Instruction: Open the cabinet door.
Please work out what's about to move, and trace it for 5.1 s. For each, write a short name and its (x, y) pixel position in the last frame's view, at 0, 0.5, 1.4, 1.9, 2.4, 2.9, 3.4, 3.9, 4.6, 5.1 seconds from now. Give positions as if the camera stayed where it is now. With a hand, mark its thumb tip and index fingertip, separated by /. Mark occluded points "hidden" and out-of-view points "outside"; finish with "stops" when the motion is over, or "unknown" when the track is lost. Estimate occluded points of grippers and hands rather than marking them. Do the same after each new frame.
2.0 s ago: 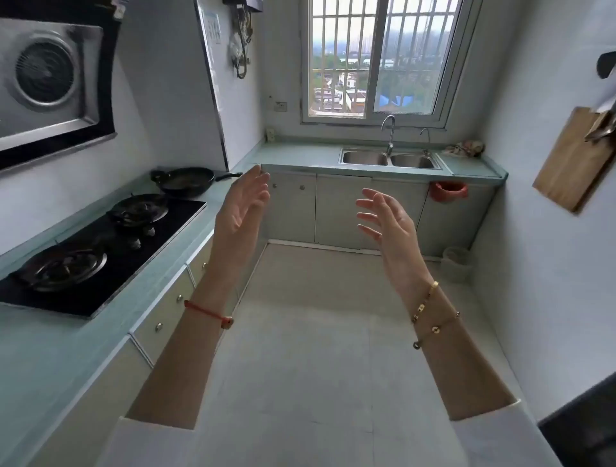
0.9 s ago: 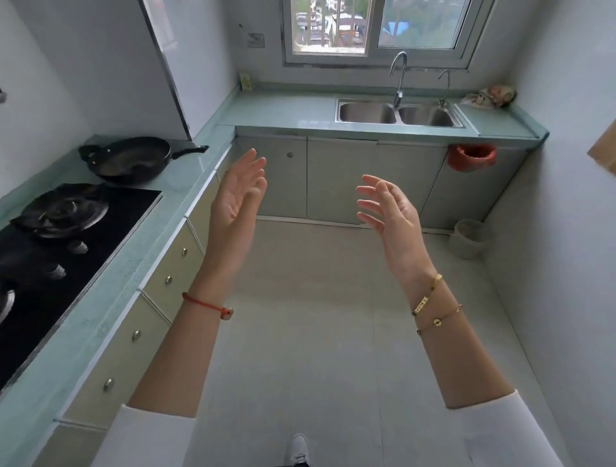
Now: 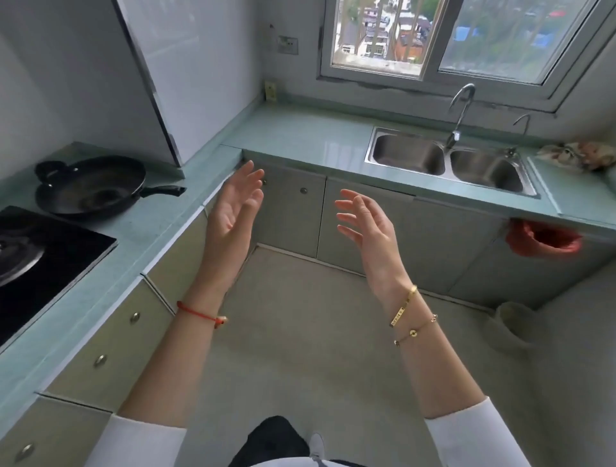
olive green cabinet door: (179, 263) (179, 263) (179, 263) (179, 263) (179, 263) (193, 269) (210, 267) (231, 270) (233, 306) (227, 317)
left hand: (258, 190)/(254, 164) (232, 144)/(226, 130) (211, 119)/(196, 116) (228, 170)/(217, 168) (213, 212)/(203, 210) (204, 215)/(196, 212) (219, 226)/(210, 220) (253, 243)/(238, 242) (244, 298)/(238, 301) (233, 322)/(225, 326)
right hand: (357, 200)/(340, 195) (289, 136)/(279, 137) (237, 108)/(227, 113) (239, 150)/(231, 154) (223, 202)/(216, 203) (213, 204)/(205, 201) (224, 209)/(217, 208) (243, 228)/(240, 228) (244, 288)/(240, 288) (231, 314)/(225, 315)

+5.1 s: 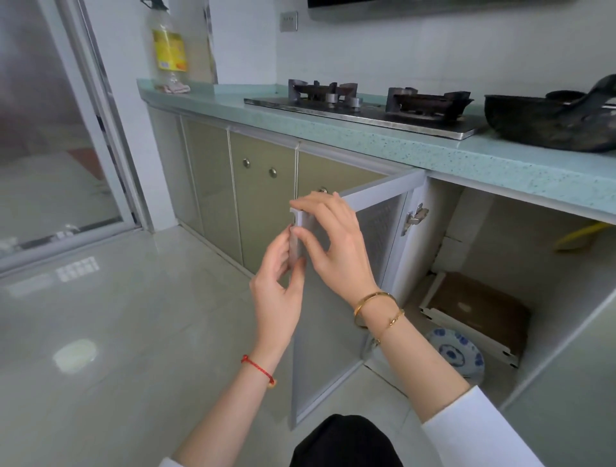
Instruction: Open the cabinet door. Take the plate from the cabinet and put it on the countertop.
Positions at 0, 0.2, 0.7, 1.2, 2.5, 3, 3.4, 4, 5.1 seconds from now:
olive green cabinet door: (342, 303) (346, 302) (310, 322) stops
grey-green cabinet door: (576, 395) (576, 395) (576, 395) outside outside outside outside outside outside
left hand: (301, 259)/(289, 230) (306, 257)/(292, 227) (543, 268)/(543, 239) outside unknown
right hand: (299, 224)/(295, 205) (332, 226)/(334, 198) (615, 261)/outside outside unknown

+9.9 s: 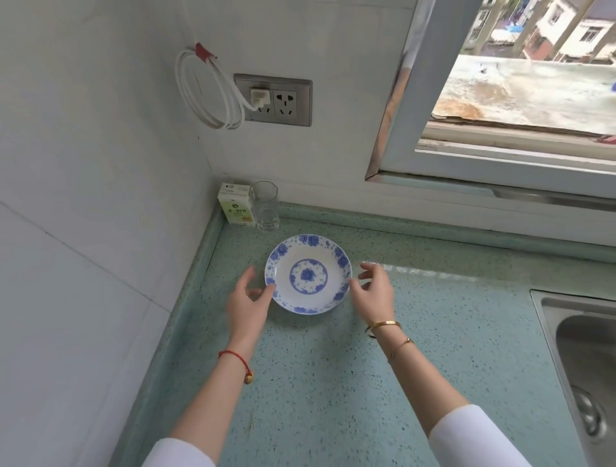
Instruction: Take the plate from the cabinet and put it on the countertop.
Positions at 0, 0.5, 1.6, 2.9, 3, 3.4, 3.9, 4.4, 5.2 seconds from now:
left hand: (274, 282)/(254, 263) (276, 387)/(254, 356) unknown
right hand: (352, 276)/(361, 265) (376, 324)/(369, 306) unknown

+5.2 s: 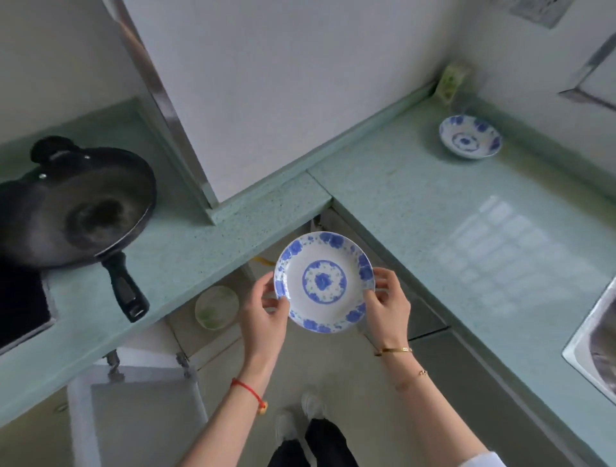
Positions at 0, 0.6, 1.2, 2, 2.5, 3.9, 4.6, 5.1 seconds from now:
blue and white floral plate: (324, 282) (498, 223) (565, 183) (548, 191) stops
left hand: (282, 300)/(277, 276) (448, 214)/(452, 194) (527, 180)/(522, 160) (517, 186)/(515, 171) (520, 164)/(508, 155) (128, 402)/(118, 385) (183, 356)/(177, 347) (198, 334)/(191, 329)
right hand: (368, 291)/(367, 276) (552, 253)/(555, 239) (601, 209)/(603, 201) (575, 211)/(584, 208) (594, 189)/(605, 191) (209, 331)/(204, 326) (232, 317)/(229, 314) (232, 304)/(231, 301)

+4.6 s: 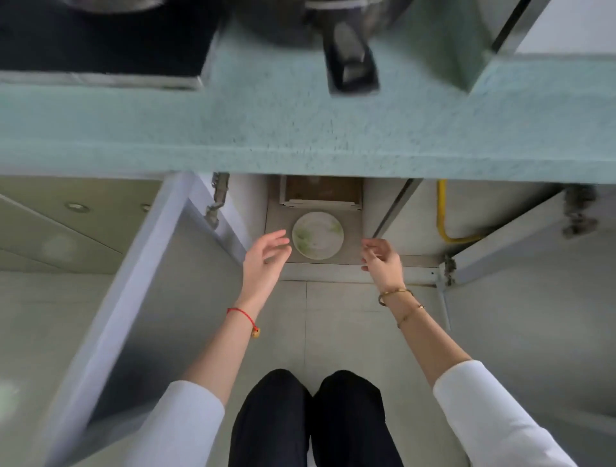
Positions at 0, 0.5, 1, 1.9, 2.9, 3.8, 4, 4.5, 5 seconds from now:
white plate with green leaf pattern: (318, 236) (318, 236) (318, 237) (318, 238) (386, 266) hidden hidden outside outside
left hand: (289, 248)/(288, 233) (291, 245)/(288, 235) (294, 239)/(293, 234) (292, 242)/(293, 232) (331, 260)/(331, 242) outside outside outside outside
right hand: (365, 249)/(362, 244) (342, 241)/(341, 237) (342, 241)/(342, 236) (339, 241)/(344, 235) (433, 286)/(445, 267) unknown

